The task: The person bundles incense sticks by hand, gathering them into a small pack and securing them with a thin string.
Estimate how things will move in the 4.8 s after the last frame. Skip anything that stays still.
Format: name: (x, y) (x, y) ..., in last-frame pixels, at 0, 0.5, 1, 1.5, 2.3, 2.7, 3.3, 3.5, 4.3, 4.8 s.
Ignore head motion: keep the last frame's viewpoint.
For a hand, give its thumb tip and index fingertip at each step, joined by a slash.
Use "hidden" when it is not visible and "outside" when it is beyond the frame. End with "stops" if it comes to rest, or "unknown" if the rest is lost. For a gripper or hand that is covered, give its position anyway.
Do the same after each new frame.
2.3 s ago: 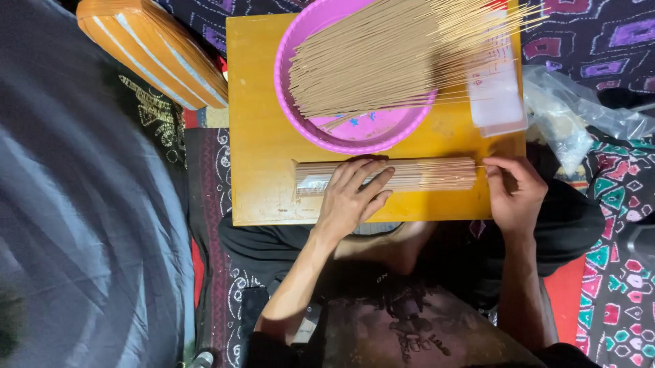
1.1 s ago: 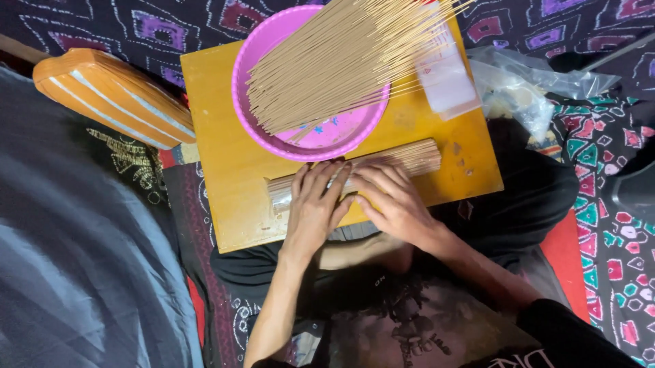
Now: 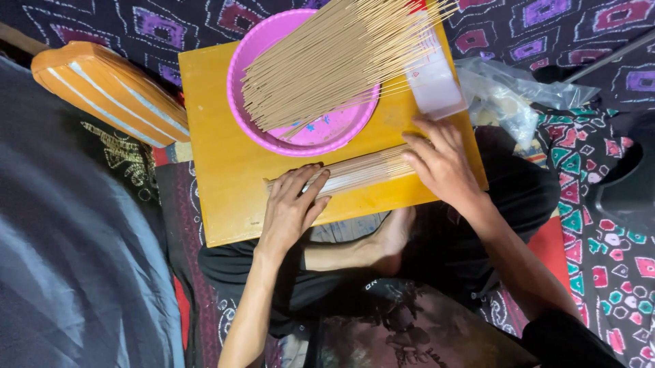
single tan incense stick: hidden hidden (275, 74) (285, 81) (288, 101) (294, 75) (295, 93) (295, 101) (317, 72) (310, 88)
left hand: (331, 196)/(331, 173) (323, 188)/(321, 171) (338, 99)/(335, 92) (323, 101)/(321, 94) (165, 65)/(175, 67) (312, 104)/(301, 73) (295, 92)/(293, 87) (236, 63)/(237, 61) (335, 107)/(331, 103) outside
right hand: (403, 154)/(401, 136) (375, 94)/(378, 95) (344, 103)/(340, 97) (340, 116)/(338, 115) (337, 123)/(338, 127) (338, 119)/(336, 112) (336, 124)/(334, 127) (338, 125)/(338, 129) (340, 120)/(340, 119) (345, 126)/(345, 126)

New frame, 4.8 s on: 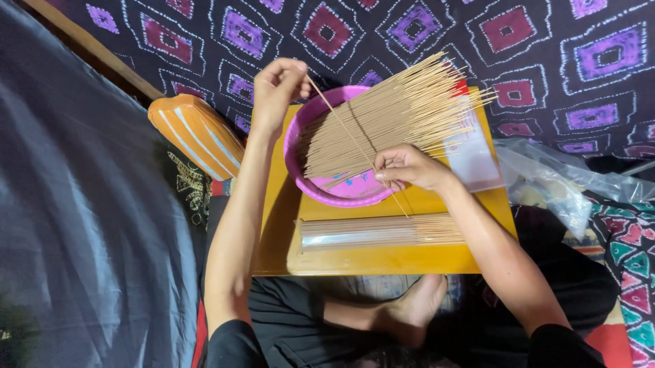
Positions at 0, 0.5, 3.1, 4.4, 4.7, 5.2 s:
single tan incense stick: (356, 144) (361, 134) (383, 112) (404, 117) (448, 96) (423, 121)
left hand: (302, 69)/(304, 69) (374, 156)/(371, 156) (363, 166)/(369, 169) (364, 169)/(365, 168) (357, 161)/(357, 167) (366, 171)/(370, 165)

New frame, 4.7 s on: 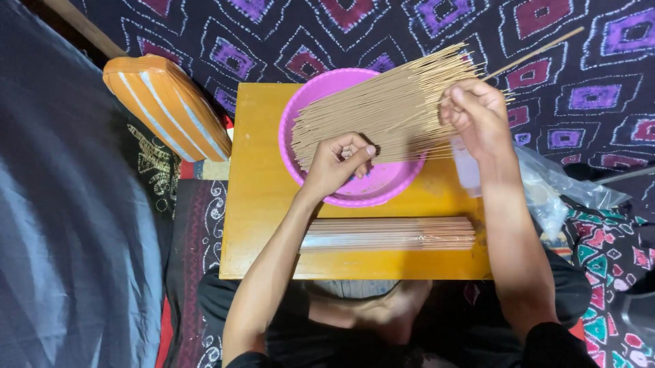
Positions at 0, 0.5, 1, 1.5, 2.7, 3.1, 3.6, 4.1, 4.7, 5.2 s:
single tan incense stick: (476, 85) (449, 111) (463, 114) (441, 123) (456, 141) (456, 142) (439, 115) (436, 119) (427, 116) (428, 126)
left hand: (371, 150)/(371, 157) (382, 162)/(387, 155) (382, 165)/(383, 163) (384, 168)/(383, 165) (385, 167)/(389, 170) (387, 169)/(391, 170) (382, 162)/(384, 163) (387, 169)/(390, 169) (383, 165)/(390, 168) (388, 170)/(393, 172)
right hand: (453, 93)/(448, 91) (396, 148)/(390, 142) (522, 88)/(518, 82) (394, 164)/(386, 151) (398, 168)/(391, 163) (440, 151)/(434, 151) (576, 103)/(574, 97) (399, 157)/(393, 152) (480, 95)/(461, 91) (423, 126)/(418, 125)

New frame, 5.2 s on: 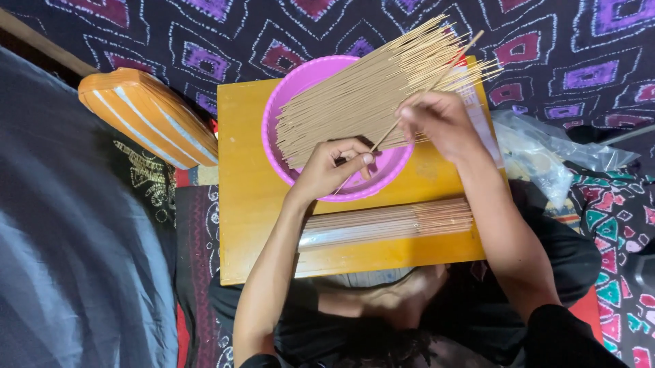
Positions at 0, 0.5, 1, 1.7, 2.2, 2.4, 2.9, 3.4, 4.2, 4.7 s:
single tan incense stick: (409, 112) (405, 110) (414, 120) (402, 108) (406, 130) (393, 127) (394, 123) (393, 128) (398, 135) (397, 134)
right hand: (405, 112)/(401, 112) (431, 98)/(416, 90) (497, 59)/(489, 61) (392, 117)/(387, 116) (480, 62)/(470, 68) (494, 61)/(475, 66) (406, 110)/(402, 112) (461, 73)/(443, 72) (467, 74)/(450, 76) (431, 98)/(423, 99)

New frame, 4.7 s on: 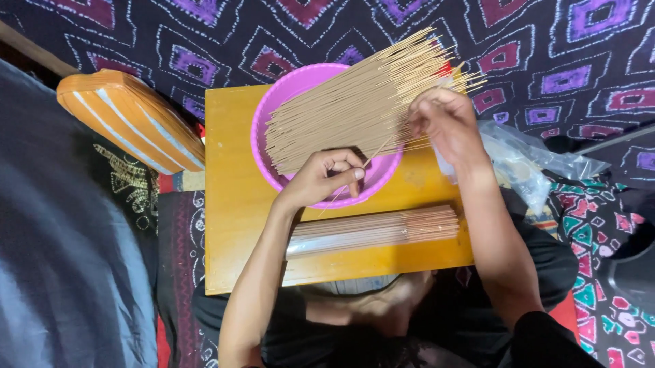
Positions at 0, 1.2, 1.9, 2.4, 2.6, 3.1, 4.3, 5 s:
single tan incense stick: (391, 139) (392, 127) (400, 113) (384, 138) (397, 142) (377, 140) (355, 122) (352, 135)
left hand: (361, 176)/(366, 177) (356, 175)/(363, 173) (359, 178)/(367, 176) (360, 183)/(369, 179) (360, 187)/(368, 186) (359, 179)/(369, 179) (359, 174)/(361, 166) (358, 155)/(357, 149)
right hand: (423, 105)/(416, 105) (445, 91)/(421, 96) (369, 161)/(363, 155) (391, 126)/(385, 129) (458, 73)/(435, 83) (380, 136)/(377, 135) (370, 180)/(365, 182) (366, 184)/(367, 182)

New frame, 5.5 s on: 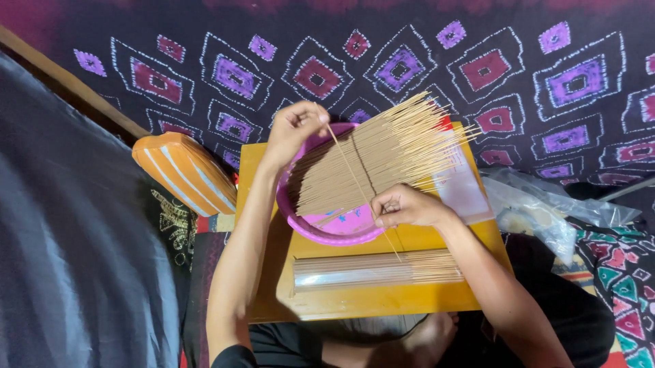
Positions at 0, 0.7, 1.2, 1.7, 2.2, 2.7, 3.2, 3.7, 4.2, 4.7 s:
single tan incense stick: (360, 188) (348, 171) (344, 183) (355, 175) (332, 188) (320, 194) (353, 172) (375, 136) (339, 198) (336, 202)
left hand: (318, 118)/(318, 115) (371, 200)/(368, 185) (353, 190)/(350, 182) (255, 164)/(266, 169) (370, 206)/(367, 195) (362, 199)/(359, 191) (330, 183)/(328, 180) (300, 172)/(301, 178) (354, 189)/(356, 192) (356, 192)/(357, 194)
right hand: (377, 224)/(377, 222) (375, 206)/(376, 202) (378, 203)/(378, 203) (385, 197)/(382, 198) (378, 198)/(376, 194) (369, 198)/(361, 193) (392, 162)/(388, 162) (415, 140)/(412, 141) (375, 190)/(371, 188) (373, 195)/(369, 193)

